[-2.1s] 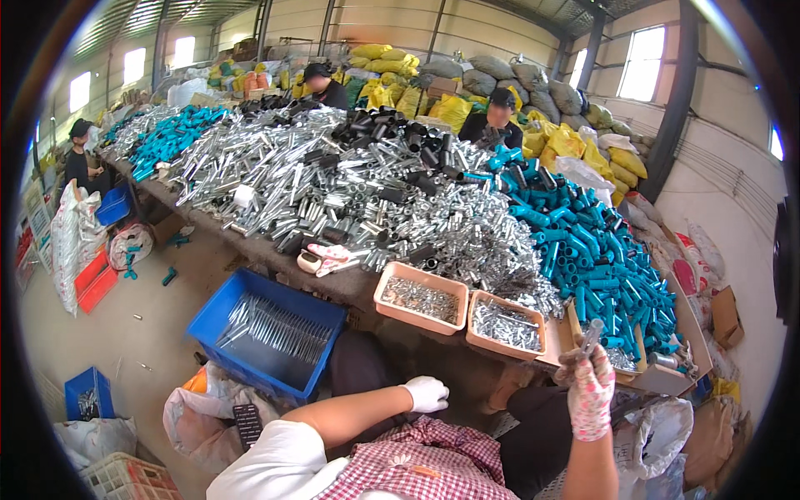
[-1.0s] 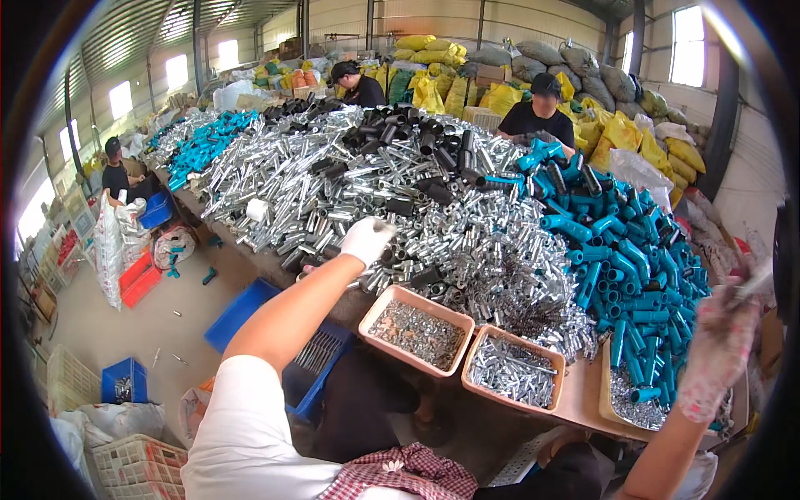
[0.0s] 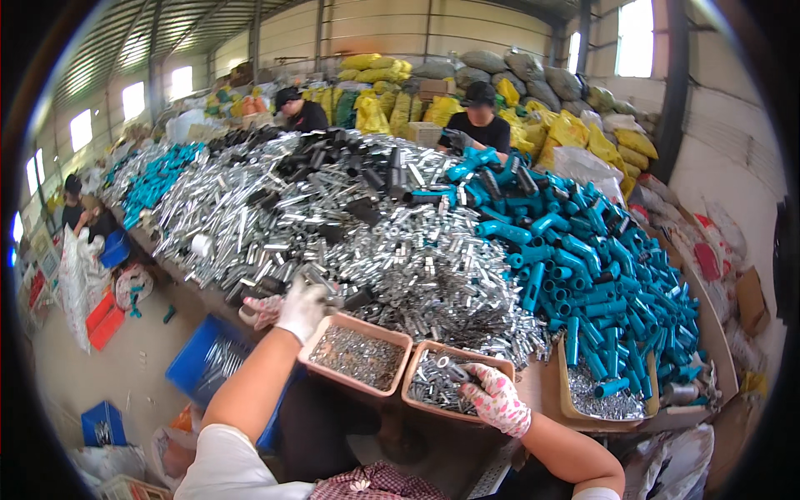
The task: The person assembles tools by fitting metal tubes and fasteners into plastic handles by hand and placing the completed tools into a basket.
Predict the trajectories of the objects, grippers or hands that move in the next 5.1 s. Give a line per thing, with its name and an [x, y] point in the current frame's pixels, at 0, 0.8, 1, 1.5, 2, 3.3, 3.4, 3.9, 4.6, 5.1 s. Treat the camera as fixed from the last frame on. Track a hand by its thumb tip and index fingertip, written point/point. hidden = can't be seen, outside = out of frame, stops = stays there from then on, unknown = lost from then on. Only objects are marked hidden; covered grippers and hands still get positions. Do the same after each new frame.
silver metal tube: [462, 375] [438, 383] [450, 389] [446, 392] [429, 399] [504, 365] [498, 369] [477, 385] [460, 388] [470, 378]
short metal insert: [318, 279] [415, 369] [429, 377] hidden hidden hidden hidden hidden hidden hidden
small metal spring: hidden hidden hidden hidden hidden hidden hidden hidden [375, 340] [424, 369]
left hand: [327, 289]/[322, 271] [421, 372]/[417, 366] [437, 381]/[431, 374] [448, 399]/[445, 382] [408, 380]/[397, 391] [409, 358]/[402, 346] [403, 348]/[394, 331] [401, 314]/[390, 309] [379, 320]/[384, 314] [410, 361]/[412, 358]
right hand: [464, 387]/[461, 372] [447, 399]/[442, 371] [444, 418]/[448, 364] [446, 411]/[442, 369] [446, 419]/[435, 383] [513, 381]/[506, 363] [506, 386]/[500, 363] [485, 400]/[483, 381] [466, 402]/[462, 377] [483, 394]/[480, 373]

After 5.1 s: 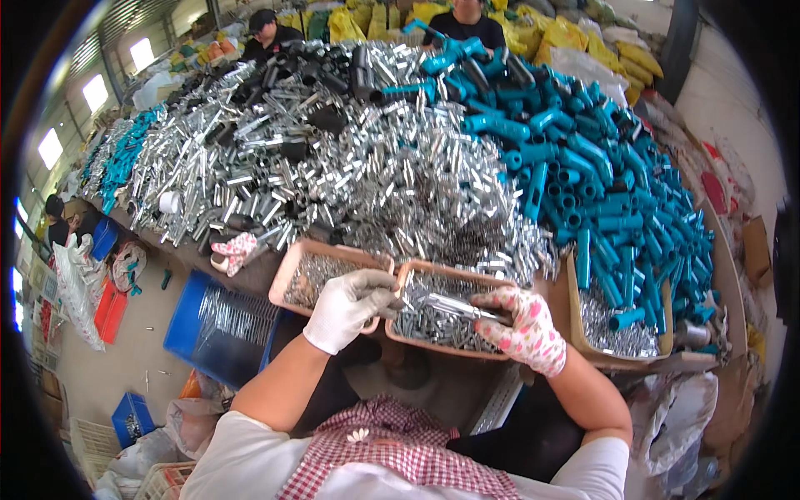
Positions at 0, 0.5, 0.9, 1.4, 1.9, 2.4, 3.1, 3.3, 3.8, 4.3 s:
silver metal tube: [462, 309] [452, 348] [434, 365] [398, 366] [398, 371] [419, 316] [413, 325] stops
left hand: [389, 293]/[394, 287] [438, 370]/[423, 349] [423, 376]/[406, 381] [389, 379]/[393, 370] [381, 382]/[373, 339] [236, 185]/[134, 123] [219, 153]/[153, 124] [223, 155]/[157, 124] [235, 167]/[172, 131] [228, 173]/[166, 138]
right hand: [479, 329]/[475, 302] [450, 376]/[443, 309] [431, 384]/[408, 338] [402, 380]/[366, 334] [395, 391]/[386, 360] [418, 334]/[425, 309] [413, 340]/[415, 318] stops

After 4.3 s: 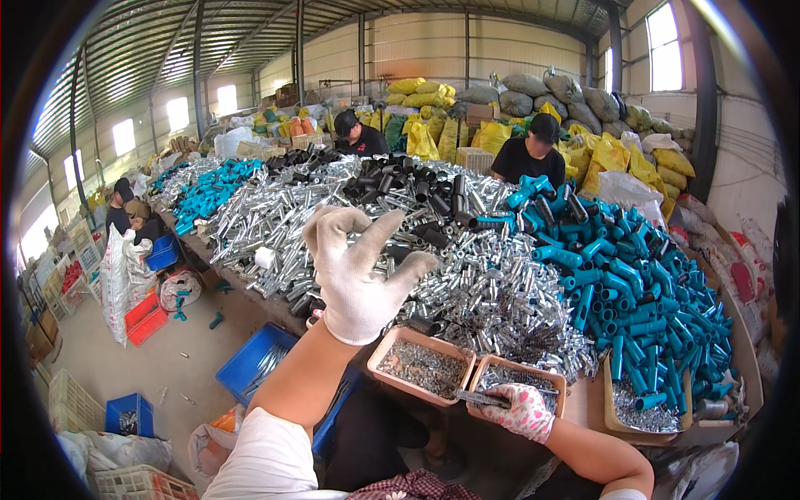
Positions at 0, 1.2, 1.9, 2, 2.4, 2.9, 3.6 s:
left hand: [426, 259]/[403, 222] [314, 495]/[293, 475] [451, 263]/[413, 212] [450, 260]/[413, 209] [465, 289]/[424, 234] [466, 204]/[446, 179] [482, 237]/[436, 192]

